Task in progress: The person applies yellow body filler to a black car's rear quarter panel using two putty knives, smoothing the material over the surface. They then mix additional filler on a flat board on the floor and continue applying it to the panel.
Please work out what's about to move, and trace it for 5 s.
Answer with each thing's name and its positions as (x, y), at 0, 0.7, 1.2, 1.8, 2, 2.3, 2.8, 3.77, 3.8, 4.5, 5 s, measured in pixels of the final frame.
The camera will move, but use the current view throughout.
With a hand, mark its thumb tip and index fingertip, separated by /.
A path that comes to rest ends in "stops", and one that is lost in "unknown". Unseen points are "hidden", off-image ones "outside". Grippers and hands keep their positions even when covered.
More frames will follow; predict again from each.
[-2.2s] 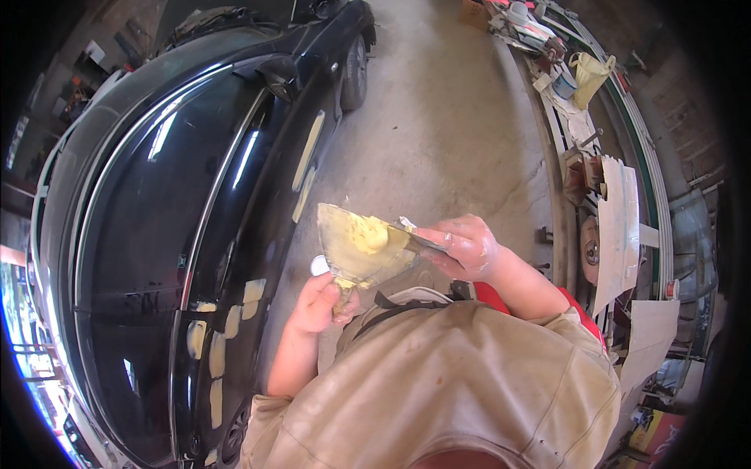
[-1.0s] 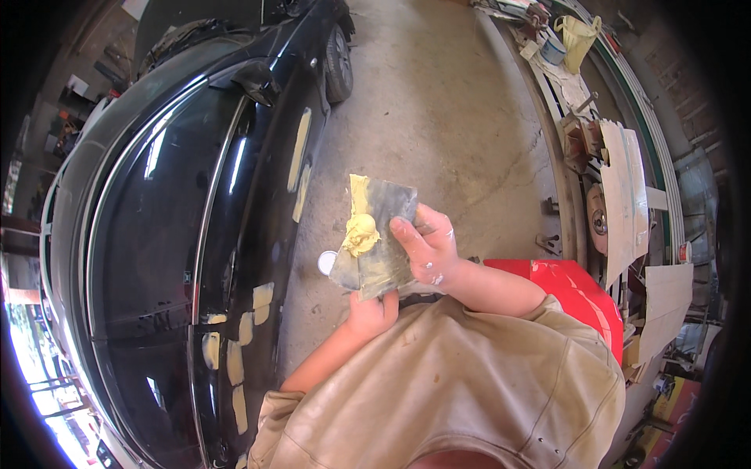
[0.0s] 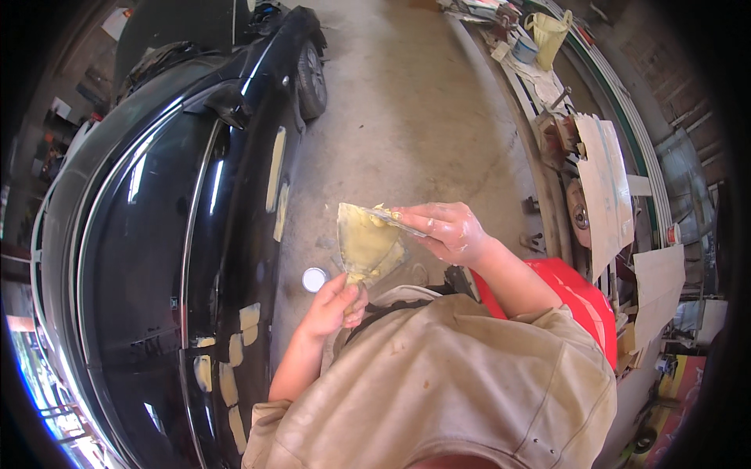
putty knife with handle: (364, 251) (422, 204) (443, 134) hidden hidden hidden (348, 263) (368, 204) (369, 205) (373, 210) (422, 230)
flat rectangular metal spreader: (395, 222) (466, 181) (509, 112) hidden hidden hidden hidden (415, 225) (416, 226) (405, 222) (430, 129)
left hand: (352, 284)/(363, 285) (406, 236)/(417, 236) (438, 156)/(440, 163) (335, 309)/(336, 317) (334, 333)/(334, 342) (352, 299)/(348, 305) (364, 269)/(369, 273) (419, 236)/(408, 222) (423, 238)/(410, 223) (436, 256)/(414, 245) (430, 262)/(430, 269)
right hand: (416, 233)/(400, 215) (475, 196)/(473, 176) (513, 127)/(513, 119) (483, 256)/(481, 257) (474, 254)/(473, 255) (452, 229)/(452, 229) (444, 215)/(450, 211) (431, 232)/(412, 226) (435, 235)/(416, 228) (427, 233)/(408, 217) (433, 138)/(428, 121)

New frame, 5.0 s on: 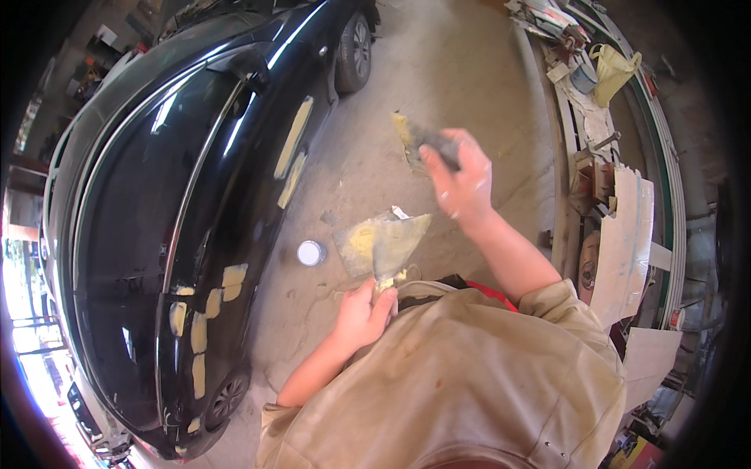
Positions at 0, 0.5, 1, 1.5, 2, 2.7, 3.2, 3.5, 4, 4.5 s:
putty knife with handle: (393, 251) (442, 252) (414, 168) (446, 163) (428, 168) (425, 170) (407, 209) (404, 205) (460, 221) (444, 156)
flat rectangular metal spreader: (422, 145) (426, 160) (463, 180) (513, 162) (482, 148) (420, 200) (415, 177) (410, 168) (486, 146) (509, 176)
left hand: (389, 288)/(390, 293) (399, 284)/(427, 302) (391, 202)/(410, 225) (440, 188)/(432, 201) (410, 202)/(399, 188) (413, 236)/(396, 222) (408, 241)/(393, 226) (404, 239)/(389, 225) (429, 259)/(429, 241) (441, 193)/(426, 180)
right hand: (423, 157)/(422, 136) (420, 175)/(384, 157) (469, 173)/(464, 169) (516, 173)/(514, 160) (490, 174)/(484, 156) (441, 228)/(428, 212) (435, 204)/(425, 184) (432, 197)/(423, 177) (488, 144)/(464, 147) (506, 182)/(508, 176)

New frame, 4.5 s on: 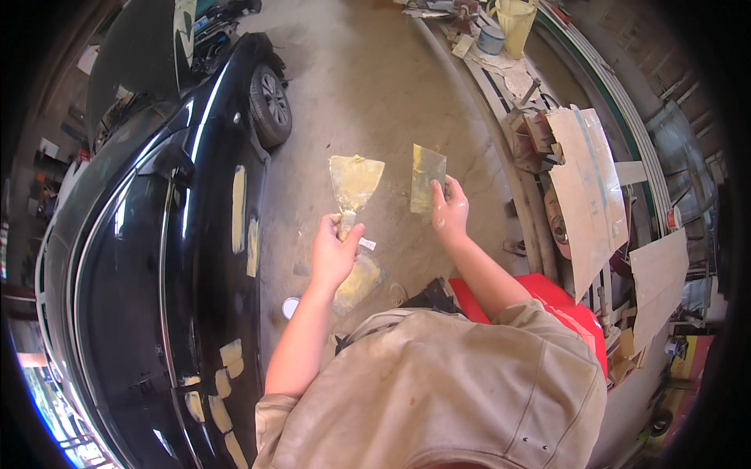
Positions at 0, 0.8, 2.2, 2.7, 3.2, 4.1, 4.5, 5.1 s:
putty knife with handle: (353, 190) (304, 296) (319, 291) (320, 291) (320, 291) (318, 290) (318, 289) (320, 269)
flat rectangular metal spreader: (427, 179) (428, 273) (357, 262) (341, 266) (331, 274) (345, 289) (358, 290) (353, 252)
left hand: (362, 227)/(346, 219) (319, 309)/(313, 315) (327, 293)/(325, 297) (329, 294)/(326, 297) (328, 293)/(326, 296) (327, 292)/(325, 296) (326, 291)/(324, 295) (326, 277)/(330, 278)
right hand: (425, 187)/(426, 180) (433, 278)/(433, 271) (356, 265)/(364, 259) (342, 268)/(346, 263) (332, 272)/(332, 270) (344, 285)/(345, 284) (360, 286)/(362, 283) (355, 252)/(356, 249)

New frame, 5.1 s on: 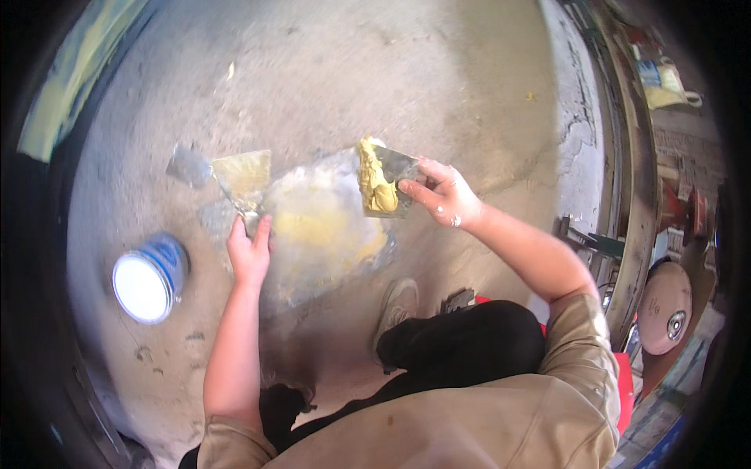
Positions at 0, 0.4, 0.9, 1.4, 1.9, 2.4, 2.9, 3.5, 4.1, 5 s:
putty knife with handle: (245, 185) (354, 189) (346, 194) (342, 206) (238, 168) (220, 235) (216, 237) (208, 242) (218, 263) (216, 243)
flat rectangular metal spreader: (390, 181) (464, 124) (390, 171) (383, 186) (366, 217) (354, 212) (293, 219) (332, 206) (261, 212) (355, 204)
left hand: (257, 215)/(262, 219) (329, 219)/(327, 236) (333, 228)/(322, 248) (327, 236)/(318, 250) (239, 207)/(249, 217) (226, 256)/(237, 263) (225, 256)/(237, 260) (217, 263)/(229, 269) (229, 282)/(242, 284) (230, 263)/(242, 263)
right hand: (402, 186)/(402, 177) (469, 147)/(466, 133) (411, 189)/(396, 165) (414, 206)/(388, 185) (371, 216)/(383, 214) (354, 211)/(366, 208) (303, 229)/(308, 222) (332, 205)/(339, 200) (268, 217)/(276, 208) (354, 203)/(358, 195)

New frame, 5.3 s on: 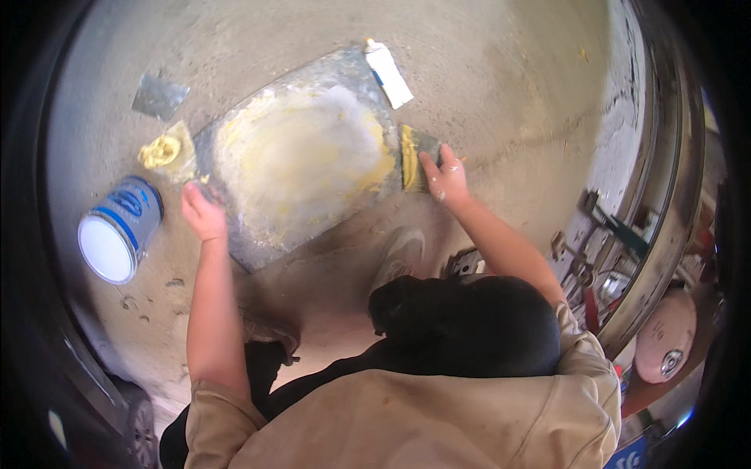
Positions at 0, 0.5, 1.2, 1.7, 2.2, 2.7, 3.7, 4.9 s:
putty knife with handle: (174, 158) (168, 173) (163, 169) (168, 167) (173, 164) (173, 163) (170, 157) (355, 103)
flat rectangular metal spreader: (419, 158) (393, 156) (388, 160) (372, 175) (373, 179) (280, 218) (231, 193) (534, 23)
left hand: (191, 184)/(202, 183) (182, 198)/(192, 195) (177, 192)/(189, 193) (183, 189)/(195, 190) (185, 187)/(200, 187) (184, 185)/(200, 187) (180, 180)/(194, 178) (315, 154)/(330, 162)
right hand: (421, 156)/(430, 155) (396, 155)/(409, 158) (396, 160)/(407, 151) (381, 178)/(392, 171) (369, 185)/(379, 175) (293, 223)/(300, 214) (241, 195)/(250, 181) (544, 64)/(547, 31)

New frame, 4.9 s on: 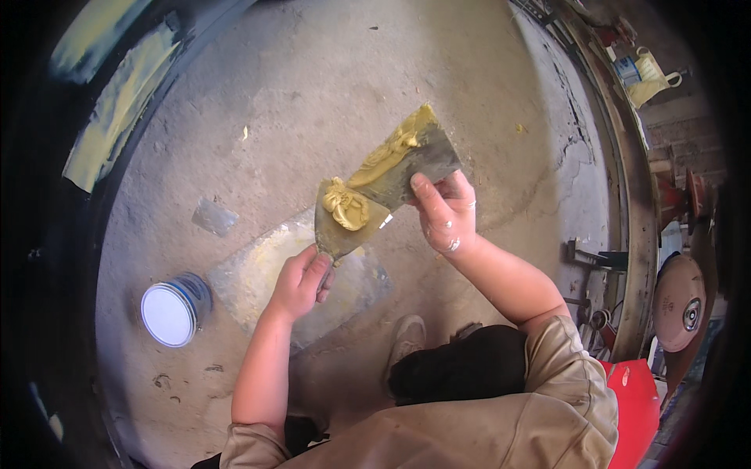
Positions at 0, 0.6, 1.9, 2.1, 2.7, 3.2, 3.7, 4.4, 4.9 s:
putty knife with handle: (343, 225) (341, 237) (344, 243) (301, 217) (299, 200) (289, 208) (323, 338) hidden hidden
flat rectangular metal spreader: (406, 161) (360, 215) (367, 220) (378, 245) (359, 222) (355, 250) (476, 328) (660, 296) hidden
left hand: (325, 253)/(334, 260) (326, 263)/(324, 280) (332, 268)/(332, 284) (298, 249)/(312, 251) (297, 234)/(304, 247) (290, 238)/(298, 253) (332, 383)/(337, 395) unknown
right hand: (416, 179)/(414, 161) (391, 228)/(363, 212) (406, 234)/(371, 215) (409, 252)/(379, 243) (384, 238)/(368, 218) (365, 267)/(362, 248) (472, 331)/(467, 338) (672, 297)/(659, 211) unknown

